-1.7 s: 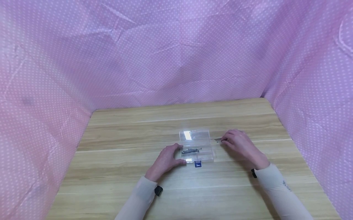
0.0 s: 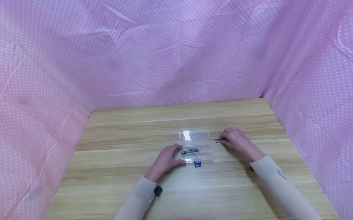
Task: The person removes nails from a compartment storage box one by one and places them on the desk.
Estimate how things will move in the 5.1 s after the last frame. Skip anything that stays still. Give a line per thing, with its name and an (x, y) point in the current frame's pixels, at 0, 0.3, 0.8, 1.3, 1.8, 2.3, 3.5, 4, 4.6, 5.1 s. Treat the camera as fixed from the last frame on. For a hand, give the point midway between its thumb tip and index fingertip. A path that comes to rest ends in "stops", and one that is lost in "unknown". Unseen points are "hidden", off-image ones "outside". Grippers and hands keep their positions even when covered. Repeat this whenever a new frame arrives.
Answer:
right hand: (220, 143) (220, 143) (220, 142) (218, 138) (213, 140) (203, 146) (189, 151) stops

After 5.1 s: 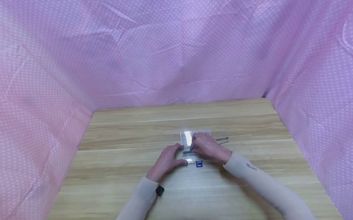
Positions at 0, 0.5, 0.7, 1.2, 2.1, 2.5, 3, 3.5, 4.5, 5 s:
long metal nail: hidden hidden (192, 151) (192, 150) (193, 150) (193, 150) (194, 149) (198, 148) (208, 146) (217, 144)
right hand: (190, 152) (191, 153) (191, 153) (191, 152) (192, 150) (192, 149) (193, 149) (198, 149) (209, 148) (217, 146)

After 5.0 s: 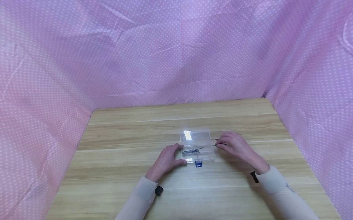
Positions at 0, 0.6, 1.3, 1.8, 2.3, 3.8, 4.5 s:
long metal nail: (217, 145) (222, 145) (223, 145) (224, 146) stops
right hand: (217, 147) (222, 146) (222, 147) (223, 147) (223, 147) (224, 136) (212, 143)

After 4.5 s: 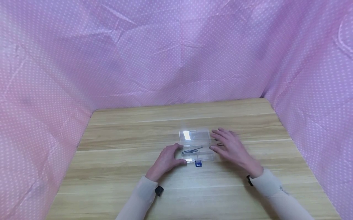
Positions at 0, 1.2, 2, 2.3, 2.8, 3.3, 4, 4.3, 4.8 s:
right hand: (211, 142) (193, 152) stops

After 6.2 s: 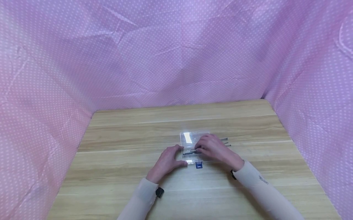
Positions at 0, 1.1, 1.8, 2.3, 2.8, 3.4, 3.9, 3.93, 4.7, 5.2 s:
long metal nail: (196, 150) (207, 146) (215, 147) (220, 147) (223, 147) stops
right hand: (196, 152) (206, 149) (214, 149) (219, 149) (223, 149) stops

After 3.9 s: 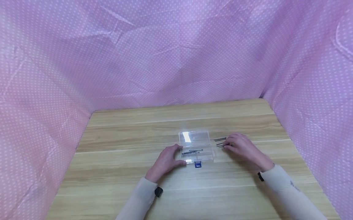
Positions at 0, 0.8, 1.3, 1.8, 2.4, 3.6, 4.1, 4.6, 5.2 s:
right hand: (225, 149) (222, 149) (222, 148) (222, 149) (222, 146) (210, 145) (204, 145) (197, 149) (193, 151)

